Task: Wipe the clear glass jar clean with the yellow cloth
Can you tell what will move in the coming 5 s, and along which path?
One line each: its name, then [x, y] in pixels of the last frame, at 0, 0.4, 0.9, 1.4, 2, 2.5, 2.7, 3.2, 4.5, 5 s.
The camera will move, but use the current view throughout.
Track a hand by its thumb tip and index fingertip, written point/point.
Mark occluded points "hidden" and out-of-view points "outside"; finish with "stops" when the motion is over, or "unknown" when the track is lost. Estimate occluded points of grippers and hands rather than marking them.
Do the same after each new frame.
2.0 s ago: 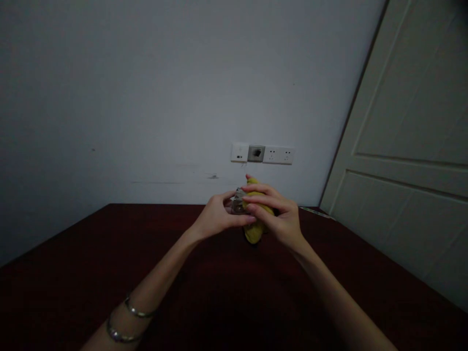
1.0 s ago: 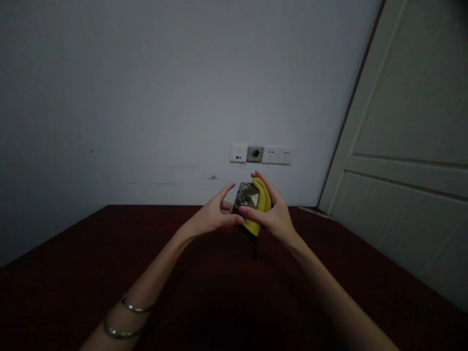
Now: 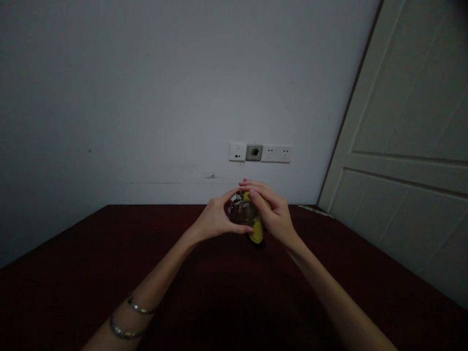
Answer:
clear glass jar: [241, 209] [241, 209] [244, 208] [246, 207] [245, 208] [247, 206] [248, 205] [233, 200] [232, 214] [237, 222]
yellow cloth: [256, 220] [258, 220] [259, 218] [261, 218] [258, 223] [258, 215] [258, 214] [242, 198] [252, 230] [252, 210]
left hand: [254, 233]/[245, 190] [255, 232]/[247, 191] [253, 232]/[242, 191] [256, 233]/[248, 193] [256, 232]/[246, 189] [256, 220]/[253, 202] [257, 212]/[256, 200] [228, 189]/[244, 207] [228, 192]/[245, 217] [237, 196]/[252, 229]
right hand: [253, 191]/[241, 190] [250, 194]/[239, 192] [255, 189]/[245, 185] [261, 186]/[250, 182] [256, 195]/[246, 189] [259, 186]/[252, 179] [258, 187]/[260, 184] [232, 211]/[241, 180] [278, 255]/[252, 225] [272, 238]/[255, 204]

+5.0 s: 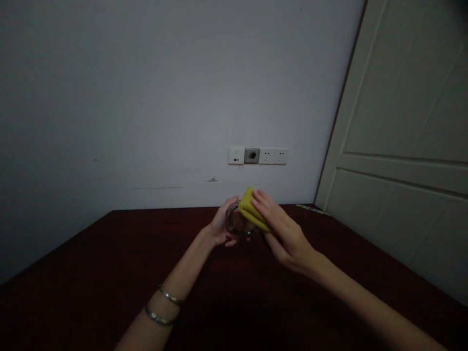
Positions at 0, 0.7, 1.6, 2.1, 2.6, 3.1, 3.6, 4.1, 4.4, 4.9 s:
clear glass jar: [238, 220] [235, 216] [233, 202] [232, 207] [232, 213] [233, 215] [233, 212] [230, 209] [232, 211] [240, 222]
yellow cloth: [251, 209] [239, 199] [237, 219] [235, 209] [235, 205] [240, 204] [244, 203] [237, 215] [243, 212] [259, 213]
left hand: [237, 198]/[252, 226] [227, 193]/[243, 212] [225, 194]/[243, 194] unknown
right hand: [269, 232]/[253, 203] [249, 213]/[238, 195] [244, 238]/[234, 222] [245, 230]/[233, 214] [245, 225]/[232, 209] [246, 225]/[235, 207] [250, 228]/[238, 208] [247, 236]/[234, 218] [252, 236]/[238, 218] [262, 210]/[254, 194]

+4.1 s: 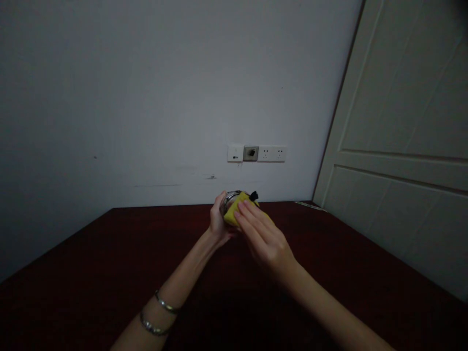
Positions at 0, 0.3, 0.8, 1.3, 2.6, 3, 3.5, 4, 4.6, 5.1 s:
clear glass jar: [230, 205] [232, 207] [240, 217] [241, 213] [237, 207] [252, 217] [247, 216] [246, 212] [243, 213] [241, 213]
yellow cloth: [238, 210] [243, 207] [258, 208] [259, 213] [243, 205] [263, 219] [263, 218] [260, 215] [257, 211] [253, 216]
left hand: [226, 192]/[245, 204] [225, 191]/[244, 205] [231, 197]/[252, 220] [229, 198]/[252, 215] [239, 198]/[251, 199] [252, 215]/[254, 201] [256, 233]/[247, 197] [255, 231]/[241, 192] [253, 227]/[244, 202] [250, 224]/[239, 202]
right hand: [247, 230]/[235, 213] [251, 229]/[239, 213] [261, 205]/[254, 190] [259, 202]/[254, 191] [254, 224]/[242, 204] [260, 204]/[256, 196] [258, 204]/[254, 202] unknown

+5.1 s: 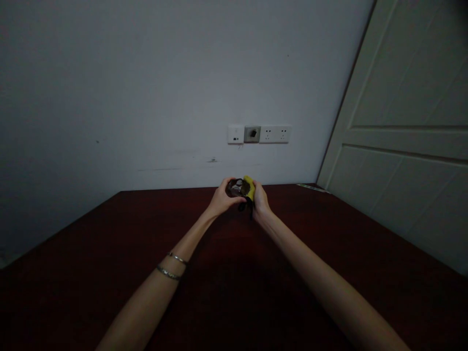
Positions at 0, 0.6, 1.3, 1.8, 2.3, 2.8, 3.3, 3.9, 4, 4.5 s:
clear glass jar: [238, 189] [241, 192] [231, 186] [234, 186] [234, 185] [233, 180] stops
yellow cloth: [249, 192] [254, 193] [243, 186] [249, 186] [249, 184] [247, 180] [253, 181] [248, 178] [253, 176] [255, 178]
left hand: [246, 200]/[236, 180] [244, 204]/[242, 184] [239, 195]/[234, 180] [236, 192]/[236, 181] [239, 189]/[239, 182] [239, 183]/[236, 176] [242, 183]/[236, 172] [239, 177]/[230, 169] [239, 178]/[233, 170] [242, 180]/[238, 172]
right hand: [251, 181]/[245, 181] [254, 181]/[249, 184] [245, 173]/[240, 177] [249, 174]/[243, 177] [250, 170]/[243, 175] [252, 167]/[246, 170] [254, 166]/[246, 169] [251, 163]/[246, 167] [257, 161]/[250, 165] [254, 160]/[246, 165]

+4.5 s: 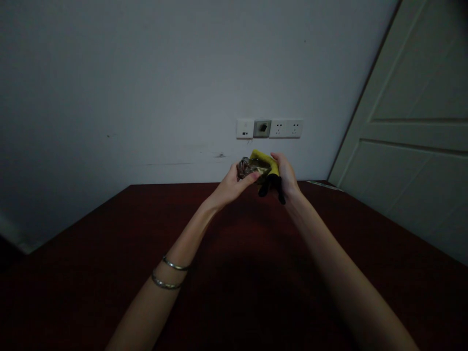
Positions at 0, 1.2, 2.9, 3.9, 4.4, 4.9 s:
left hand: [259, 173]/[252, 166] [261, 179]/[253, 166] [256, 179]/[252, 163] [253, 174]/[243, 159] [251, 175]/[243, 164] [255, 178]/[246, 163]

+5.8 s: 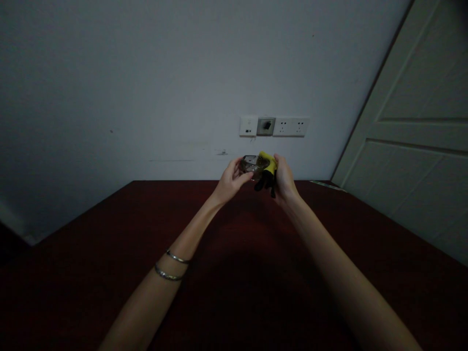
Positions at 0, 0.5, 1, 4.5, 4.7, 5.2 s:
right hand: [274, 154]/[263, 159] [271, 158]/[259, 162] [267, 159]/[259, 163] [266, 159]/[259, 163] [272, 159]/[264, 163] [266, 161]/[256, 167]

